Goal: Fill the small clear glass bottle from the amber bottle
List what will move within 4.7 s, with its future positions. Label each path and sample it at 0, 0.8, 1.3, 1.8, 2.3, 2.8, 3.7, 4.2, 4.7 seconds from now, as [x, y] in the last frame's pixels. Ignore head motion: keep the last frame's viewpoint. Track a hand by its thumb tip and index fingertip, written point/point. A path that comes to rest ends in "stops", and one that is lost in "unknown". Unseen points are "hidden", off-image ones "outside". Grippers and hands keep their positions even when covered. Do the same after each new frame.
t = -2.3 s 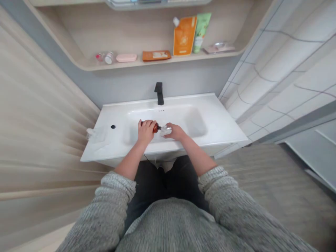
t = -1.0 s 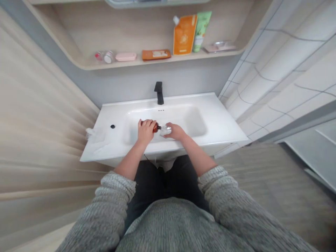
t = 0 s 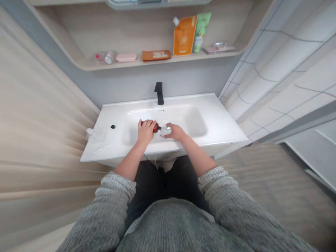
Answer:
amber bottle: [151, 127] [151, 127] [151, 127] [151, 127] [151, 127] [152, 126] [110, 143] [103, 143] [103, 143]
white pump cap with tube: [99, 149] [99, 149] [99, 149] [99, 149] [99, 149] [99, 149] hidden hidden [93, 153]
left hand: [153, 129]/[157, 122] [153, 129]/[158, 122] [153, 130]/[158, 122] [153, 130]/[158, 122] [153, 130]/[158, 122] [155, 129]/[152, 121] [117, 140]/[104, 138] [113, 141]/[98, 138] [99, 153]/[94, 149]

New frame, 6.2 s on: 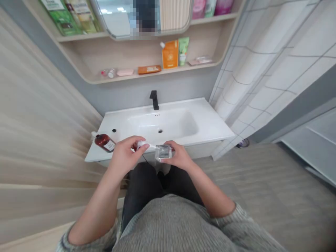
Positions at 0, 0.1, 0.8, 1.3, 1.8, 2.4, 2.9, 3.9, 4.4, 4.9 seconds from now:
small clear glass bottle: [164, 152] [162, 153] [163, 162] [165, 167] [166, 164] [163, 160] [160, 157] [182, 140] [204, 114] [205, 108]
white pump cap with tube: [144, 144] [146, 148] [155, 161] hidden hidden [157, 157] [153, 151] [180, 136] [207, 111] [208, 105]
left hand: [147, 145]/[144, 142] [150, 149]/[147, 145] [156, 164]/[158, 161] [161, 162]/[154, 165] [162, 167]/[166, 163] [159, 162]/[160, 154] [157, 156]/[156, 150] [147, 140]/[146, 133] [146, 140]/[143, 137] [146, 141]/[143, 138]
right hand: [161, 161]/[163, 146] [159, 163]/[162, 148] [157, 175]/[160, 157] [159, 178]/[162, 160] [162, 174]/[165, 158] [160, 170]/[162, 154] [156, 166]/[158, 149] [177, 144]/[183, 134] [200, 114]/[210, 111] [201, 108]/[216, 104]

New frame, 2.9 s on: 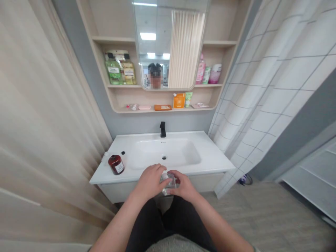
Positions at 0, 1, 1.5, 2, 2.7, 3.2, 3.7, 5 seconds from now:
small clear glass bottle: [169, 183] [189, 167] [205, 145] [206, 140] [203, 140] stops
small clear glass bottle: hidden hidden hidden hidden hidden hidden [101, 157] [165, 184]
white pump cap with tube: [164, 175] [187, 163] [208, 143] [208, 137] [205, 137] stops
white pump cap with tube: [107, 154] [107, 154] [107, 154] [107, 154] [107, 154] [107, 154] [96, 155] [161, 177]
left hand: [167, 180]/[167, 174] [156, 165]/[155, 158] [152, 165]/[149, 162] [152, 166]/[148, 163] [150, 167]/[153, 165] [103, 163]/[98, 150] [104, 160]/[95, 158] [167, 179]/[162, 167]
right hand: [165, 192]/[167, 173] [184, 171]/[188, 162] [202, 145]/[210, 143] [202, 140]/[214, 137] [174, 164]/[173, 165] [175, 164]/[174, 165] [175, 164]/[174, 165] [164, 196]/[165, 171]

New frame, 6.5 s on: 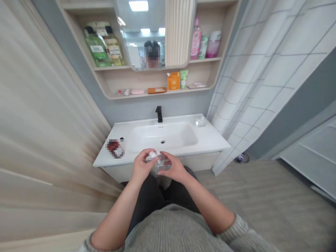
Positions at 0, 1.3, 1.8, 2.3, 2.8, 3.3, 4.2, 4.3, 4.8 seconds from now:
amber bottle: [116, 148] [116, 148] [116, 148] [115, 148] [140, 137] [152, 138] stops
small clear glass bottle: [162, 164] [172, 150] [177, 151] [178, 151] [168, 138] [165, 140] stops
white pump cap with tube: [152, 155] [102, 153] hidden hidden hidden hidden hidden hidden hidden
left hand: [157, 157]/[154, 151] [103, 151]/[100, 155] [106, 153]/[100, 150] [122, 148]/[110, 146] [145, 140]/[136, 134] [155, 142]/[151, 134] [152, 142]/[155, 135] stops
right hand: [157, 174]/[159, 152] [169, 157]/[175, 146] [174, 156]/[179, 146] [175, 155]/[180, 146] [166, 143]/[170, 134] [165, 146]/[165, 138] [163, 147]/[163, 138] stops

